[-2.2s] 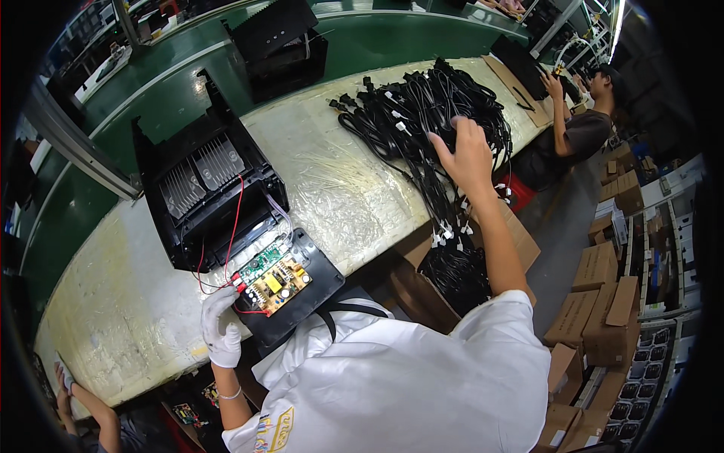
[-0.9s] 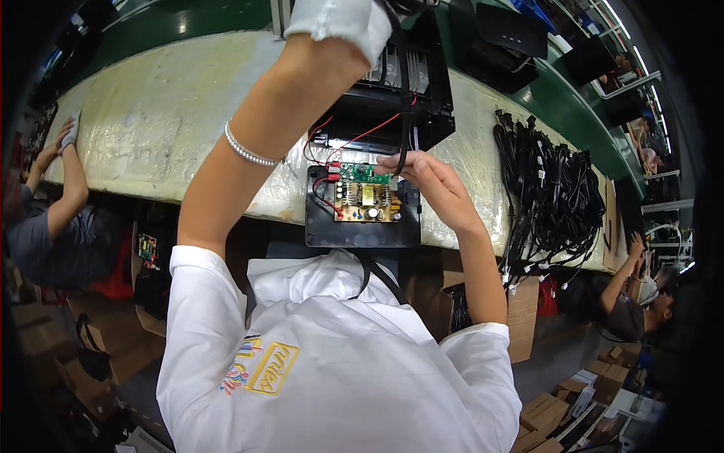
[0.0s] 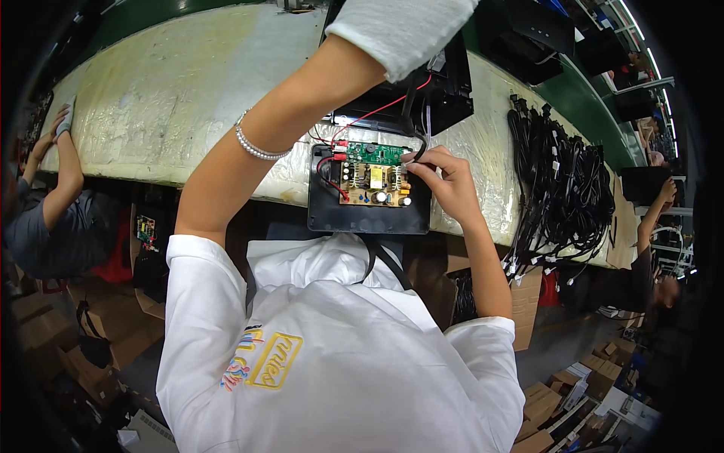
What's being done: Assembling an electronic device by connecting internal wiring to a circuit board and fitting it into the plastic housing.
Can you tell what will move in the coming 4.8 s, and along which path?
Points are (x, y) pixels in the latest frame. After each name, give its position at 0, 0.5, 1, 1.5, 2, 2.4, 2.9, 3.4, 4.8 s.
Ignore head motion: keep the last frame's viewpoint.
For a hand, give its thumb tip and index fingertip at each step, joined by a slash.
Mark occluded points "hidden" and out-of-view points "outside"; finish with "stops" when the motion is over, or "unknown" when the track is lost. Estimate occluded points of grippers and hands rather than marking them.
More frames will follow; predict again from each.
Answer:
bundled black power cord: (412, 88) (406, 98) (416, 13) stops
left hand: outside outside (419, 5)/outside (397, 144)/(399, 137) (406, 144)/(402, 141) (401, 135)/(398, 131) (413, 146)/(437, 140) (409, 153)/(436, 141) (418, 132)/(415, 123)
right hand: (413, 168)/(408, 160) (413, 172)/(417, 167) (461, 167)/(464, 161) (453, 157)/(456, 157) (435, 160)/(436, 158) (420, 160)/(418, 147) (436, 154)/(438, 146) (439, 157)/(441, 152) (456, 158)/(458, 160)

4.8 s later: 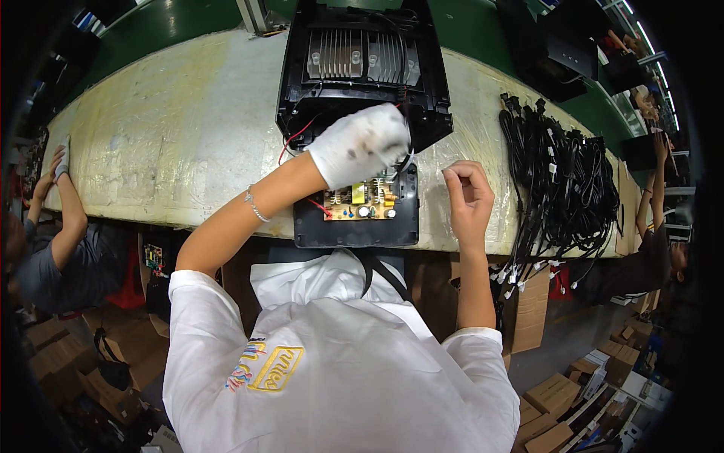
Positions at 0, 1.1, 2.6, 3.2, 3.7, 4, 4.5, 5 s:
black ribbed cover with circuit board: (356, 205) (356, 205) (376, 178) (383, 183) (381, 183) (382, 183) (374, 182) (383, 186)
left hand: (401, 152)/(397, 144) (384, 223)/(376, 176) (344, 191)/(347, 169) (346, 184)/(347, 164) (340, 186)/(345, 169) (342, 185)/(346, 167) (343, 184)/(339, 166) (336, 190)/(349, 166)
right hand: (445, 173)/(447, 176) (442, 178)/(457, 176) (388, 154)/(369, 136) (363, 145)/(354, 134) (379, 163)/(364, 155) (357, 133)/(345, 123) (380, 162)/(373, 154) (437, 253)/(458, 222)

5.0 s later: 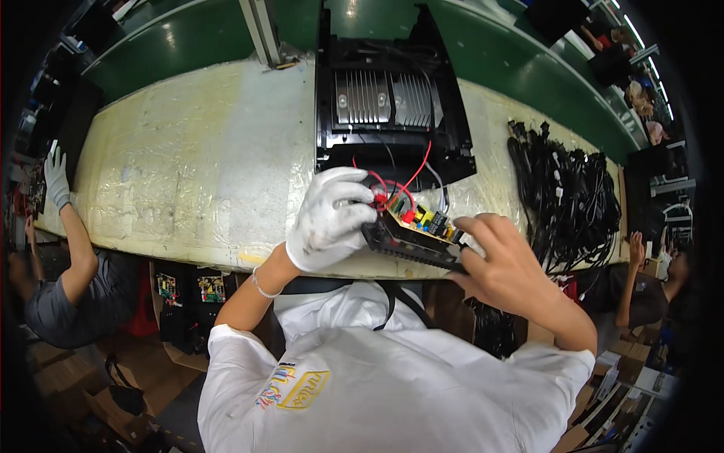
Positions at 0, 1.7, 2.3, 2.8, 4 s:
black ribbed cover with circuit board: (416, 233) outside stops
left hand: (361, 229)/(376, 209) outside outside outside/(437, 9) (413, 10)/(465, 33)
right hand: (458, 282)/(477, 253) (324, 79)/(351, 26) (352, 102)/(373, 99) (346, 112)/(366, 104) (435, 51)/(447, 54)

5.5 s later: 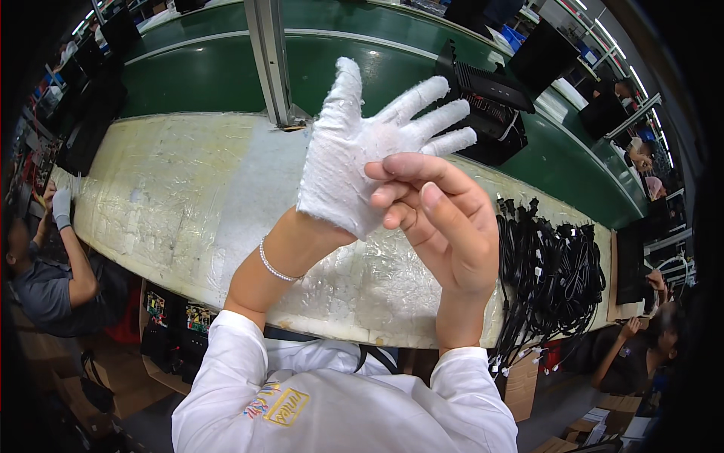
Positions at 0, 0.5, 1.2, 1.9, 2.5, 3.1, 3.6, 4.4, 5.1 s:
left hand: (324, 60)/(445, 88) (326, 57)/(469, 104) (337, 54)/(434, 77) (325, 54)/(405, 51) (384, 73)/(467, 125) (452, 174)/(460, 178) (380, 80)/(474, 142) (425, 104)/(473, 174) (454, 132)/(464, 201)
right hand: (428, 187)/(385, 156) (431, 173)/(385, 151) (339, 218)/(359, 181) (377, 200)/(390, 188) (333, 251)/(346, 252) (316, 263)/(335, 254) (320, 258)/(357, 262) (318, 259)/(354, 260) (314, 263)/(346, 254)

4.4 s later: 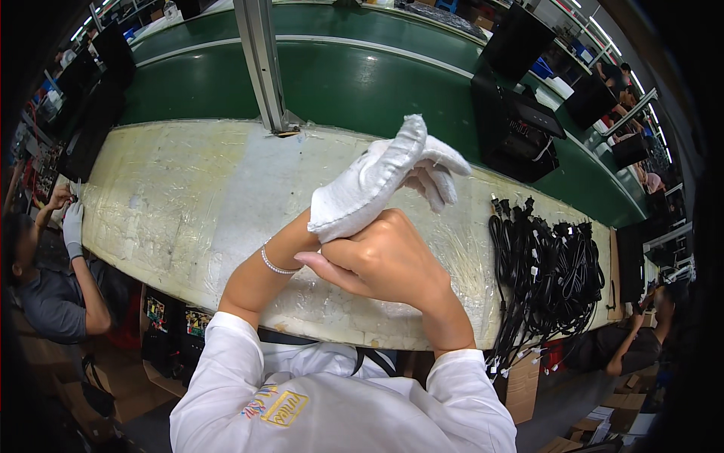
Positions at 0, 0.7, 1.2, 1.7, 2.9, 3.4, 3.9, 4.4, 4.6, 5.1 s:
left hand: (409, 105)/(463, 174) (439, 132)/(454, 201) (444, 140)/(454, 203) (444, 141)/(452, 202) (450, 167)/(453, 201) (402, 245)/(434, 225) (110, 393)/(186, 420) (119, 389)/(192, 434) (127, 386)/(197, 432) (135, 380)/(213, 436)
right hand: (310, 261)/(346, 262) (306, 264)/(338, 255) (305, 264)/(340, 256) (307, 263)/(343, 259) (306, 262)/(342, 261) (317, 287)/(331, 272) (596, 395)/(510, 417) (613, 402)/(535, 429) (617, 393)/(544, 425) (614, 394)/(547, 434)

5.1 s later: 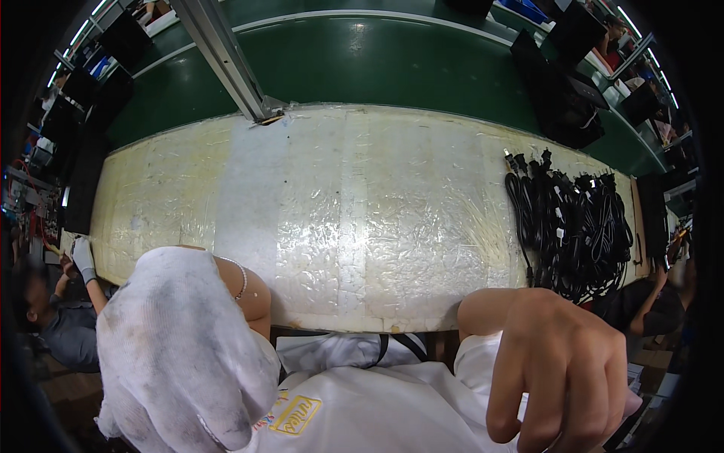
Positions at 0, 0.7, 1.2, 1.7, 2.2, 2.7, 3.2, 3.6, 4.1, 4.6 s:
black plastic housing with metal heat sinks: hidden hidden hidden (142, 213) (151, 209) (270, 253) (365, 189) stops
black ribbed cover with circuit board: hidden hidden hidden (106, 196) (121, 189) (287, 273) (367, 153) (387, 178) (404, 293) (375, 296)
left hand: (122, 431)/outside (75, 312)/(35, 276) (29, 275)/(39, 320) (128, 238)/(101, 254) (150, 258)/(151, 258) (276, 343)/(246, 318) (285, 194)/(272, 146) (319, 177)/(295, 129) (318, 319)/(309, 296) (317, 331)/(324, 314)
right hand: (641, 416)/(565, 452) (577, 327)/(223, 392) (570, 429)/(394, 446) outside unknown

